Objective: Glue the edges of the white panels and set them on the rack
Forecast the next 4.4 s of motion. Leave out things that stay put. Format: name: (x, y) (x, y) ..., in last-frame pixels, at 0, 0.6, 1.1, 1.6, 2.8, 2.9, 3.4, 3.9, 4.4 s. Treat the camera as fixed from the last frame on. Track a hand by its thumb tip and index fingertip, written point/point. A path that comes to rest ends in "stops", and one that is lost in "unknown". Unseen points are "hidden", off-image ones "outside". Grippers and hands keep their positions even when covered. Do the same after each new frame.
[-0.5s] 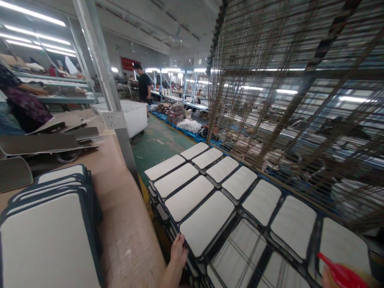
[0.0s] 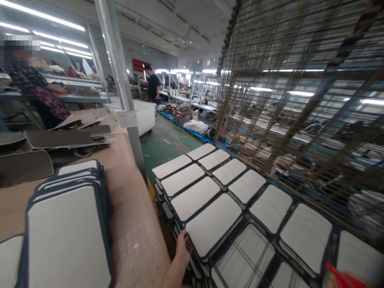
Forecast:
glue squeeze bottle with red nozzle: hidden (176, 205) (118, 198) (108, 192) (147, 189) (148, 190) (142, 205) (158, 203) (143, 216)
white panel with dark border: (214, 224) (105, 264) stops
white panel with dark border: (68, 238) (68, 238) (68, 238) (49, 253) hidden hidden hidden hidden hidden
left hand: (188, 225)/(188, 231) (82, 252)/(81, 226) (70, 236)/(60, 224) (61, 219)/(53, 211) outside outside unknown

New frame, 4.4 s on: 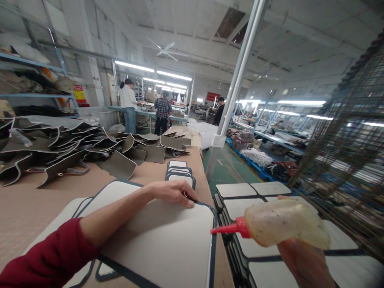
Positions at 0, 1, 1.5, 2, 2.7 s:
glue squeeze bottle with red nozzle: (280, 223) (282, 237) (283, 242) (286, 243) hidden
white panel with dark border: (153, 236) (149, 232) (150, 226) (152, 219) (160, 227)
left hand: (198, 213)/(198, 215) (195, 206)/(195, 209) (194, 200)/(193, 203) (188, 189)/(189, 190) (189, 183)/(188, 183)
right hand: (280, 226)/(275, 196) (284, 246)/(274, 205) (291, 232)/(279, 211) (286, 245)/(289, 218) unknown

